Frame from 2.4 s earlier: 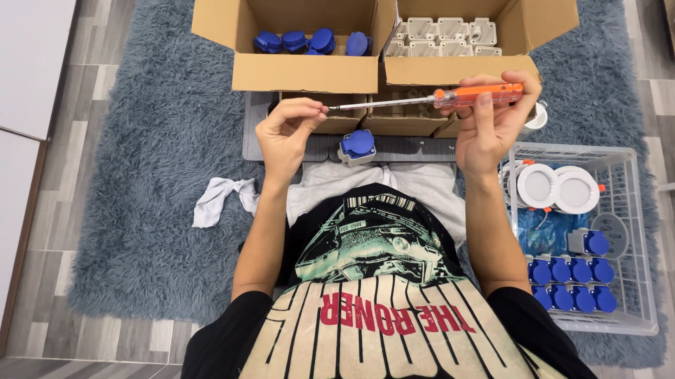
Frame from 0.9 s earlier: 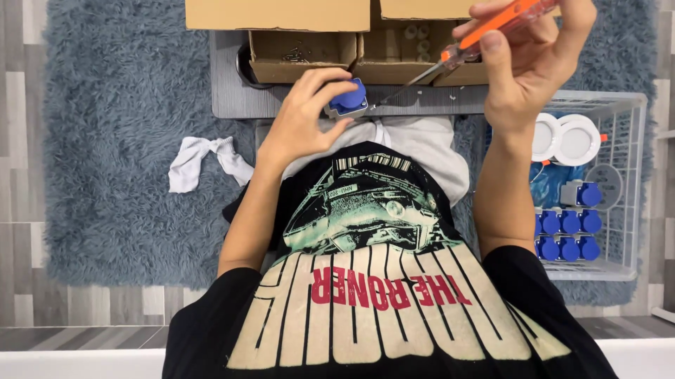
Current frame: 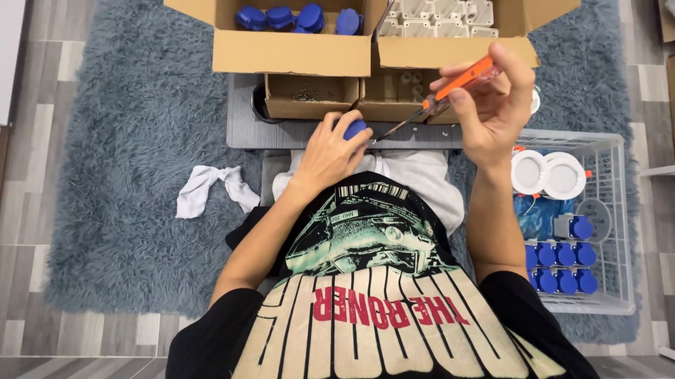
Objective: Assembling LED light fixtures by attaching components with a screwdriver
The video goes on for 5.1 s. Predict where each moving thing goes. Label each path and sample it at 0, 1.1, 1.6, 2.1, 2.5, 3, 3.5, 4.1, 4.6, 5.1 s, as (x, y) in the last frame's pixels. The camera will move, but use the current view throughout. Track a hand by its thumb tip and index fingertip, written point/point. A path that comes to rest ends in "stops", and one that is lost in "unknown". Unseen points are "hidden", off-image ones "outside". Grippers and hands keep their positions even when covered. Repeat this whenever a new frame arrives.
orange-handled screwdriver: (441, 95) (440, 97) (436, 90) (410, 93) (395, 90) (391, 99) (392, 91) (391, 91) (391, 90) (387, 95)
left hand: (363, 145)/(368, 131) (364, 166)/(362, 128) (377, 155)/(359, 118) (376, 155)/(360, 121) (375, 154)/(361, 121) (370, 149)/(361, 122) stops
right hand: (452, 91)/(494, 50) (451, 93)/(492, 51) (446, 86)/(490, 44) (417, 99)/(440, 48) (375, 94)/(396, 49) (397, 111)/(381, 57) (389, 99)/(380, 45) (367, 93)/(382, 51) (368, 82)/(382, 49) (377, 105)/(374, 52)

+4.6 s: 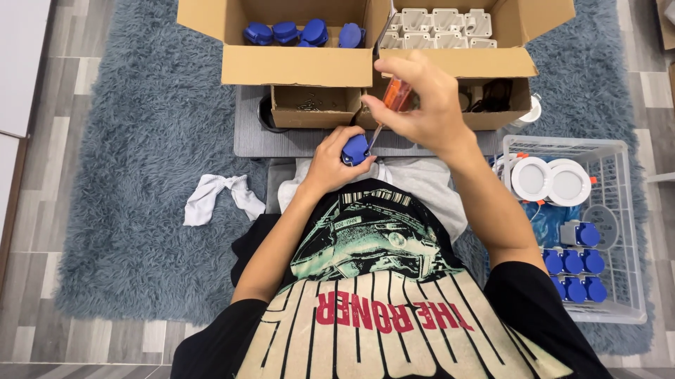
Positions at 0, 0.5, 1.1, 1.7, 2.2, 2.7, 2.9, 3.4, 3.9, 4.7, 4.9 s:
orange-handled screwdriver: (390, 103) (386, 108) (388, 113) (388, 112) (387, 109) (386, 108) (385, 115) (387, 109) (382, 120) (388, 110) (389, 118)
right hand: (368, 96)/(380, 65) (377, 117)/(373, 67) (390, 126)/(373, 70) (399, 117)/(377, 70) (362, 105)/(378, 66) (370, 115)/(375, 71) (358, 109)/(374, 72) (366, 109)/(370, 72) (384, 123)/(365, 83) (371, 114)/(374, 71) (370, 109)/(380, 73)

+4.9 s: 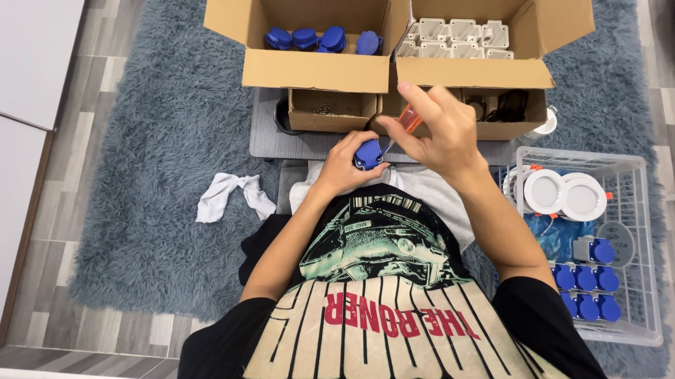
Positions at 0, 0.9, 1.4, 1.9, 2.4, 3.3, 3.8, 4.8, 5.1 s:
orange-handled screwdriver: (405, 123) (455, 133) (352, 223) (375, 214) stops
blue-capped white socket box: (368, 155) (367, 154) (366, 153) (372, 156) (397, 175) (393, 173) (389, 177) stops
left hand: (385, 167)/(377, 137) (384, 168)/(375, 136) (384, 167)/(375, 128) (382, 175)/(371, 134) (394, 203)/(394, 154) (390, 201)/(390, 153) (388, 194)/(391, 159) (388, 194)/(389, 152) (386, 192)/(386, 155)
right hand: (386, 114)/(397, 80) (444, 129)/(503, 92) (350, 230)/(343, 213) (396, 194)/(398, 201) (408, 176)/(405, 147) (401, 186)/(409, 145) (390, 201)/(401, 150) (400, 192)/(407, 149) (395, 199)/(406, 153)

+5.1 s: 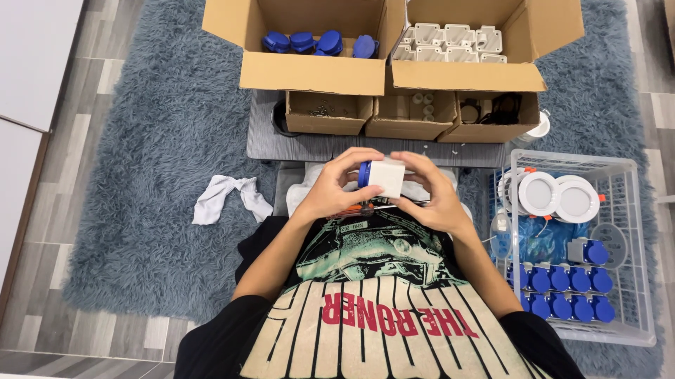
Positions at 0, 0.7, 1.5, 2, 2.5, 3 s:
left hand: (381, 193)/(381, 157) (382, 193)/(381, 156) (385, 206)/(384, 160) (383, 198)/(383, 158) stops
right hand: (390, 200)/(401, 154) (391, 202)/(400, 149) (395, 186)/(399, 148) (407, 182)/(399, 152) (389, 203)/(398, 164) (389, 189)/(395, 148)

